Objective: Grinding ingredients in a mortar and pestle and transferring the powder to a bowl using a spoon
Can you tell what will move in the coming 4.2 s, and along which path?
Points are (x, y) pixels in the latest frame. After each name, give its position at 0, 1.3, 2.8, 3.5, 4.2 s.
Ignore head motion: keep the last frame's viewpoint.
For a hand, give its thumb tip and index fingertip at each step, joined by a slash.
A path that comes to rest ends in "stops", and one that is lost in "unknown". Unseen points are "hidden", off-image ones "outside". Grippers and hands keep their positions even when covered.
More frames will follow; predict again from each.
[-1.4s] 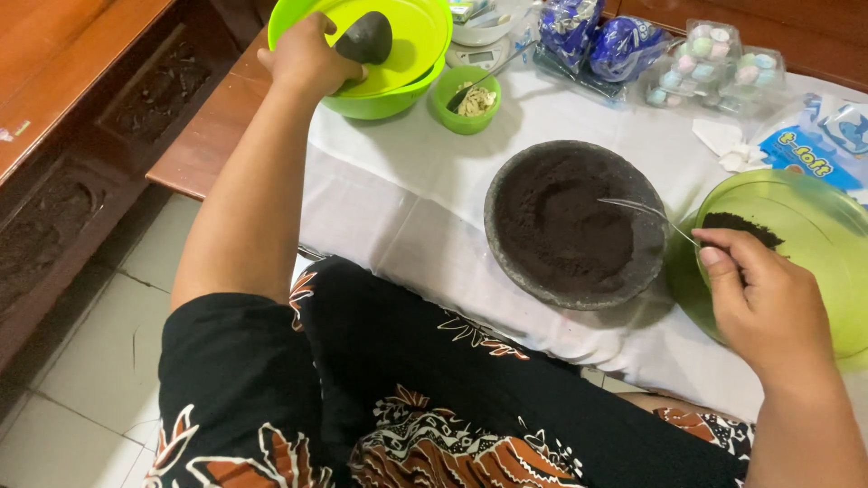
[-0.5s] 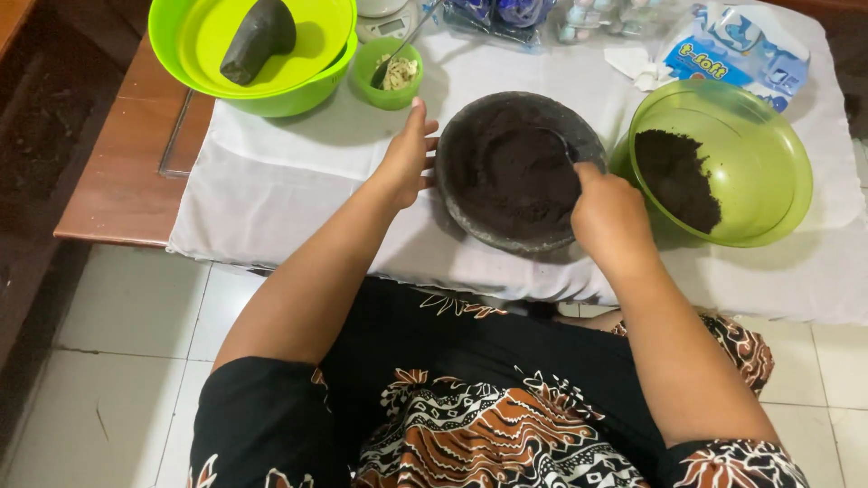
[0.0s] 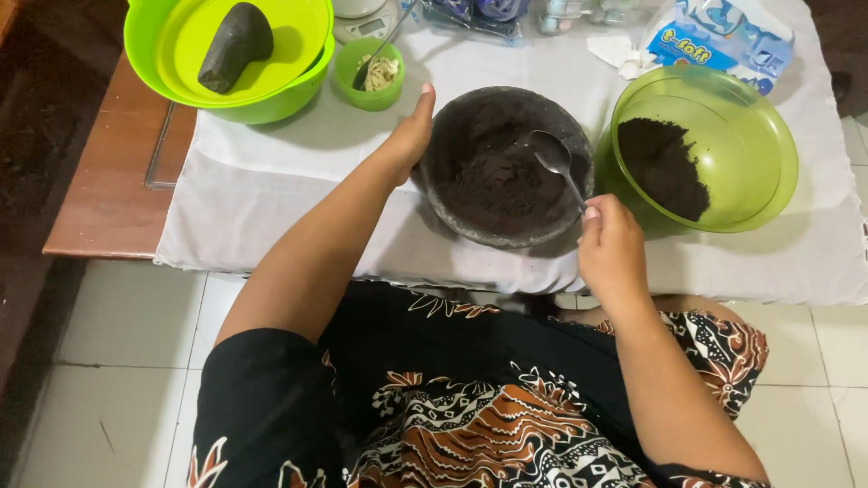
round stone mortar: (506, 167) (517, 159) (399, 70) (424, 50) (446, 59)
metal tablespoon: (566, 174) (580, 123) (567, 166) (633, 5) (531, 94)
translucent olive-green plastic bowl: (701, 149) (701, 149) (572, 170) (527, 166) (527, 166)
left hand: (426, 89)/(431, 114) (400, 127)/(444, 140) (243, 113)/(273, 55) (329, 65)/(365, 33) (364, 75)/(376, 53)
right hand: (592, 214)/(589, 209) (617, 172)/(605, 174) (605, 161)/(607, 164) (698, 35)/(689, 31) (584, 87)/(574, 87)

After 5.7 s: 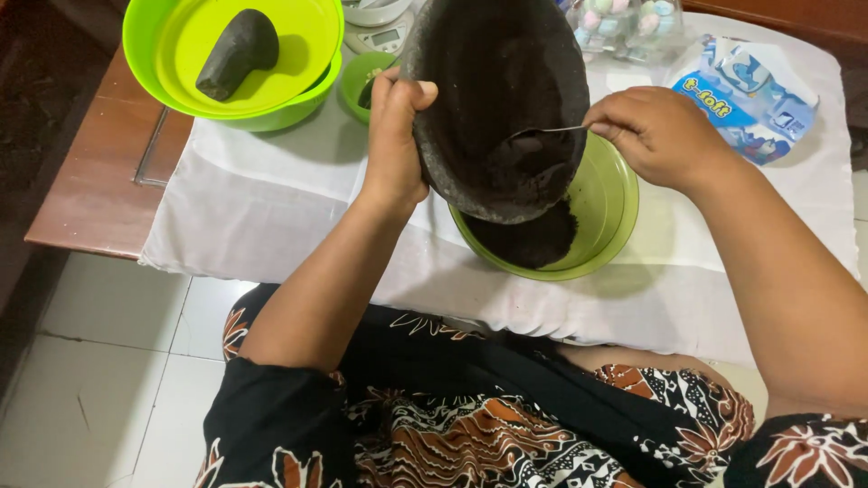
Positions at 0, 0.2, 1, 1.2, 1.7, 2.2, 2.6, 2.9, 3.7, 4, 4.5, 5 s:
round stone mortar: (495, 100) (497, 98) (498, 99) (497, 99) (504, 102) (503, 106) (505, 108) (511, 110) (515, 115) stops
metal tablespoon: (549, 130) (567, 158) (572, 138) (585, 160) (604, 43) (560, 74) (532, 112) (529, 44) (527, 35) (519, 58) (515, 42) (547, 6)
left hand: (416, 94)/(428, 74) (418, 90)/(427, 69) (419, 99)/(426, 66) (417, 100)/(424, 65) (426, 104)/(430, 73) (422, 104)/(431, 73) (425, 106)/(434, 81) (427, 107)/(436, 79) (432, 111)/(441, 83) stops
right hand: (600, 126)/(593, 125) (631, 155)/(623, 153) (632, 140)/(623, 141) (651, 162)/(639, 155) (662, 74)/(654, 68) (624, 82)/(610, 76) (599, 103)/(585, 105) (591, 56)/(578, 52) (593, 49)/(583, 49) (582, 63)/(570, 63) (581, 44)/(570, 48) (658, 3)/outside

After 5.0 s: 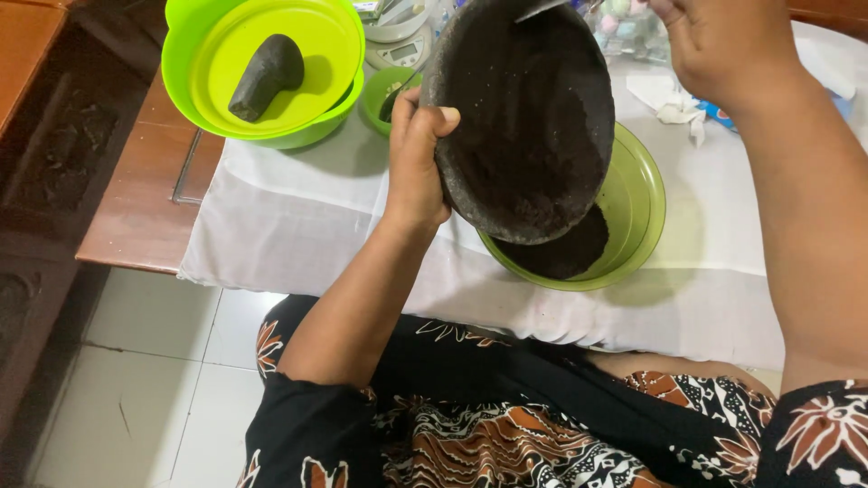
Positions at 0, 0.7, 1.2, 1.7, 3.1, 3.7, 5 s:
metal tablespoon: (549, 7) (612, 53) (609, 178) (556, 122) (546, 220) (557, 222) (527, 108)
right hand: outside (684, 64)/(677, 56) (688, 184)/(675, 177) (617, 127)/(603, 121) (569, 298)/(563, 239) (593, 288)/(577, 239) (578, 102)/(569, 107)

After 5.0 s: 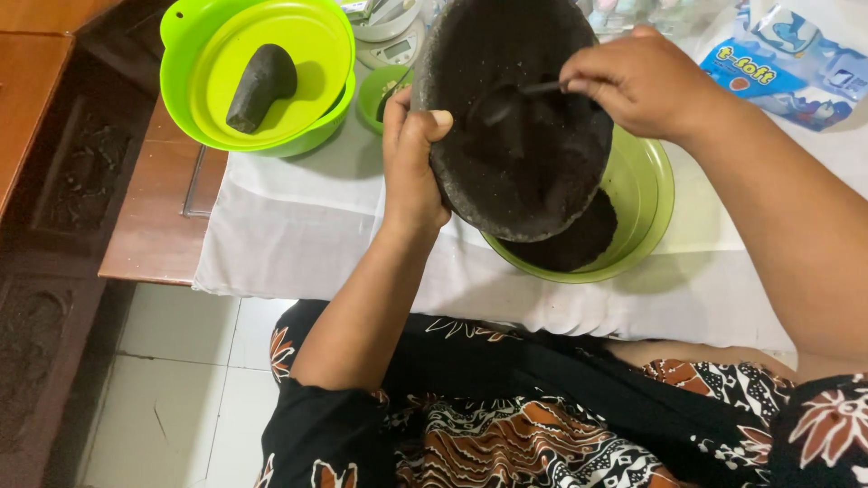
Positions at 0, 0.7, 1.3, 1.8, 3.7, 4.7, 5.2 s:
round stone mortar: (513, 114) (523, 120) (526, 120) (527, 120) (536, 126) (541, 135) (541, 135)
metal tablespoon: (522, 92) (556, 36) (535, 41) (546, 71) outside (525, 51) (530, 112)
left hand: (432, 128)/(432, 86) (435, 128)/(442, 90) (437, 133)/(448, 93) (438, 134)/(448, 94) (446, 139)/(455, 96) (451, 145)/(460, 100) (449, 144)/(459, 105)
right hand: (576, 81)/(566, 87) (626, 27)/(614, 30) (598, 43)/(588, 40) (612, 62)/(599, 61) (630, 21)/(619, 26) (593, 44)/(580, 46) (606, 77)/(592, 77)

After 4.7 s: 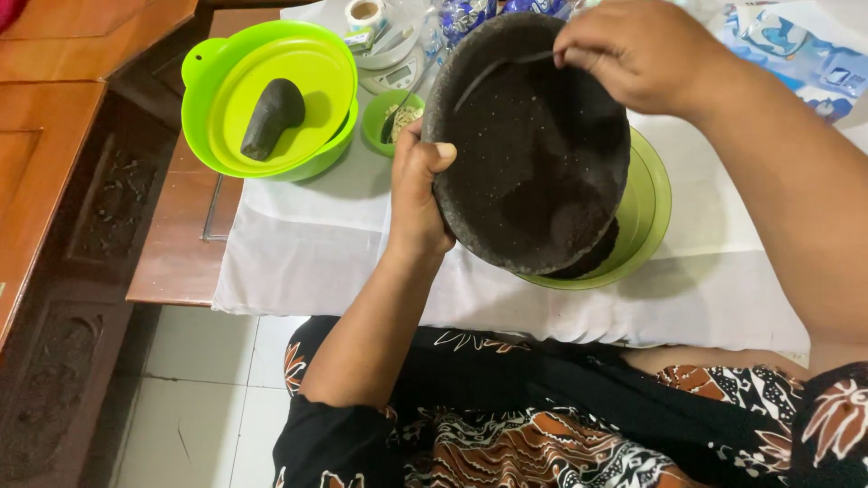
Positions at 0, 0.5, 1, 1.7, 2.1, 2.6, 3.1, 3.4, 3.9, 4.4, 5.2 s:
round stone mortar: (526, 142) (525, 142) (511, 126) (510, 129) (505, 129) (496, 130) (492, 130) (492, 131) (493, 131) (490, 140) (491, 140)
metal tablespoon: (509, 62) (518, 120) (586, 115) (576, 208) (574, 220) (598, 215) (597, 222) (604, 231) (587, 189) (566, 74) (536, 109)
left hand: (438, 156)/(447, 113) (437, 155)/(446, 118) (432, 145)/(436, 110) (439, 134)/(425, 109) (426, 141)/(425, 112) (416, 149)/(420, 115) (409, 147)/(416, 116) (410, 148)/(417, 117) (415, 157)/(416, 117) (410, 170)/(411, 126) (409, 170)/(412, 125)
right hand: (573, 53)/(561, 55) (589, 83)/(577, 84) (657, 127)/(638, 124) (615, 249)/(602, 229) (626, 260)/(607, 246) (653, 257)/(637, 241) (657, 270)/(639, 243) (657, 275)/(639, 249) (655, 231)/(632, 204) (630, 81)/(630, 80) (599, 104)/(588, 104)

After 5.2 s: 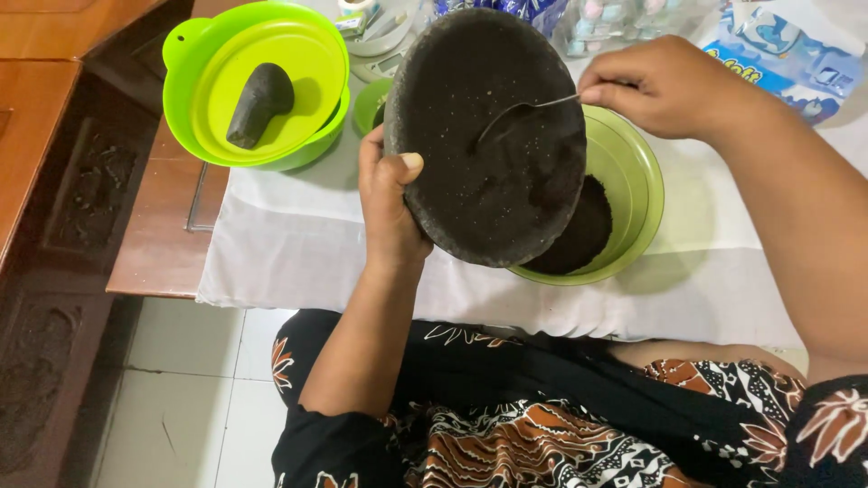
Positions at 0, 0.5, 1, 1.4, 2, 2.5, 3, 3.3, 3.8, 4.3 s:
metal tablespoon: (532, 106) (488, 125) (542, 104) (535, 102) (596, 156) (606, 143) (587, 169) (540, 134) (521, 130) (534, 146)
right hand: (595, 101)/(584, 101) (550, 111)/(542, 107) (603, 92)/(596, 88) (597, 95)/(588, 88) (668, 131)/(658, 135) (674, 128)/(672, 131) (638, 152)/(638, 151) (600, 127)/(594, 128) (582, 126)/(578, 122) (589, 143)/(584, 138)

